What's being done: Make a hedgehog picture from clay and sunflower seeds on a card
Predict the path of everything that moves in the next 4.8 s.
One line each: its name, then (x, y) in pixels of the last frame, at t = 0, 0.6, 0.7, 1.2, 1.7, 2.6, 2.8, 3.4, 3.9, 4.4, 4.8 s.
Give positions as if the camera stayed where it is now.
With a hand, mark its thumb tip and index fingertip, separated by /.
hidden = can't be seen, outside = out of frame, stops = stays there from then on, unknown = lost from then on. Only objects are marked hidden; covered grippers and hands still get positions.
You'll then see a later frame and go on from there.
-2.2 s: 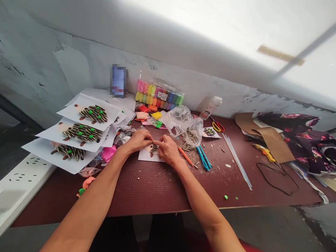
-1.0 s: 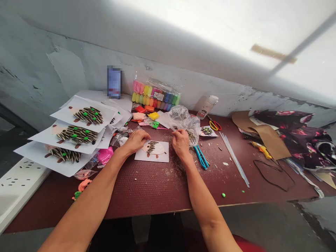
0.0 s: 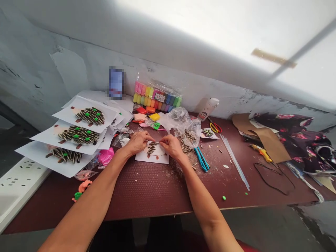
left hand: (145, 142)/(154, 141) (145, 142)/(155, 141) (145, 142)/(155, 142) (146, 142)/(154, 142) (147, 142)/(154, 143) (145, 141)/(154, 140) (145, 139)/(152, 138) (145, 141)/(147, 142) (146, 139)/(148, 141) stops
right hand: (161, 143)/(158, 143) (160, 143)/(158, 144) (160, 143)/(158, 144) (160, 143)/(158, 144) (159, 142)/(158, 144) (163, 140)/(158, 139) (167, 137)/(163, 132) (176, 130)/(174, 131) (172, 130)/(171, 130) (163, 141)/(160, 141) (161, 145)/(158, 145)

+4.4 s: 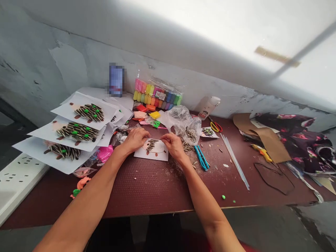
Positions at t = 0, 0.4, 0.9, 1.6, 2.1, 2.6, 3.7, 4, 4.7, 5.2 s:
striped sunflower seed: hidden hidden hidden hidden hidden hidden hidden hidden (173, 128) (161, 138)
right hand: (163, 140)/(160, 140) (161, 143)/(158, 144) (159, 142)/(156, 143) (157, 142)/(155, 144) (158, 143)/(156, 143) (157, 142)/(155, 144) (178, 130)/(175, 130) (176, 131)/(174, 131) (174, 134)/(172, 134) (165, 139)/(162, 138)

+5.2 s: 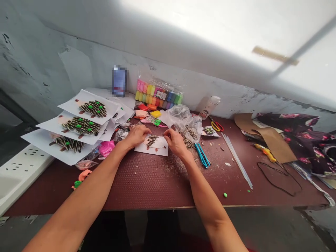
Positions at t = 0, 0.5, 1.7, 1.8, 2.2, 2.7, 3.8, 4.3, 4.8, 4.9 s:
striped sunflower seed: (162, 135) (157, 139) (157, 139) (157, 139) (156, 139) hidden hidden hidden hidden hidden
striped sunflower seed: hidden hidden hidden hidden hidden hidden (174, 127) (166, 136) (164, 137) (161, 137)
right hand: (166, 136)/(163, 135) (160, 139)/(157, 140) (159, 139)/(156, 140) (159, 139)/(156, 140) (158, 138)/(155, 140) (162, 137)/(159, 137) (177, 132)/(174, 130) (169, 137)/(165, 137) (168, 137)/(164, 137) (165, 138)/(161, 138)

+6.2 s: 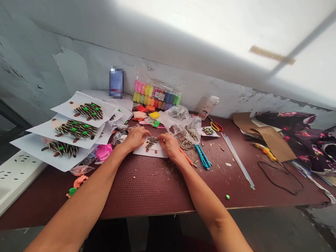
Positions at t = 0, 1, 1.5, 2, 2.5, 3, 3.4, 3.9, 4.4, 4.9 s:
striped sunflower seed: hidden hidden hidden (163, 137) (159, 140) (159, 141) (158, 141) (158, 141) hidden hidden
right hand: (160, 139)/(156, 139) (176, 134)/(174, 131) (177, 134)/(175, 135) (167, 138)/(163, 138) (164, 141)/(160, 141) (162, 141)/(158, 141) (160, 140)/(157, 142) (162, 139)/(159, 140) (181, 136)/(178, 135) (178, 133)/(175, 133)

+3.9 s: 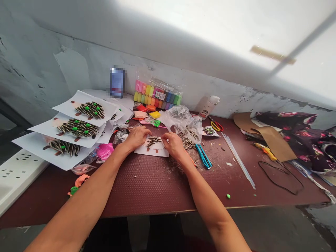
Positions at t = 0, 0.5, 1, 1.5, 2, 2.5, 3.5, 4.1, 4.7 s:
striped sunflower seed: hidden hidden (177, 130) (159, 141) (157, 142) (157, 142) hidden hidden hidden
right hand: (163, 138)/(160, 139) (181, 135)/(179, 135) (178, 133)/(176, 133) (162, 141)/(158, 141) (160, 141)/(156, 142) (158, 141)/(156, 142) (168, 137)/(165, 137) (181, 137)/(178, 137) (158, 142)/(157, 142)

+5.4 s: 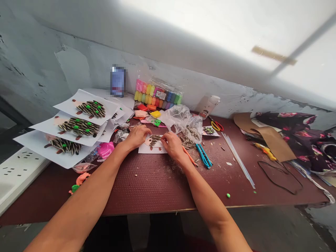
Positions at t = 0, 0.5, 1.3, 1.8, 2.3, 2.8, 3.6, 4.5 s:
striped sunflower seed: hidden hidden (178, 134) (159, 139) (158, 140) (157, 141) hidden hidden
right hand: (164, 139)/(162, 140) (179, 136)/(177, 136) (180, 136)/(177, 136) (162, 140)/(159, 141) (160, 140)/(157, 141) (159, 140)/(156, 142) (175, 135)/(173, 137) (181, 139)/(179, 139)

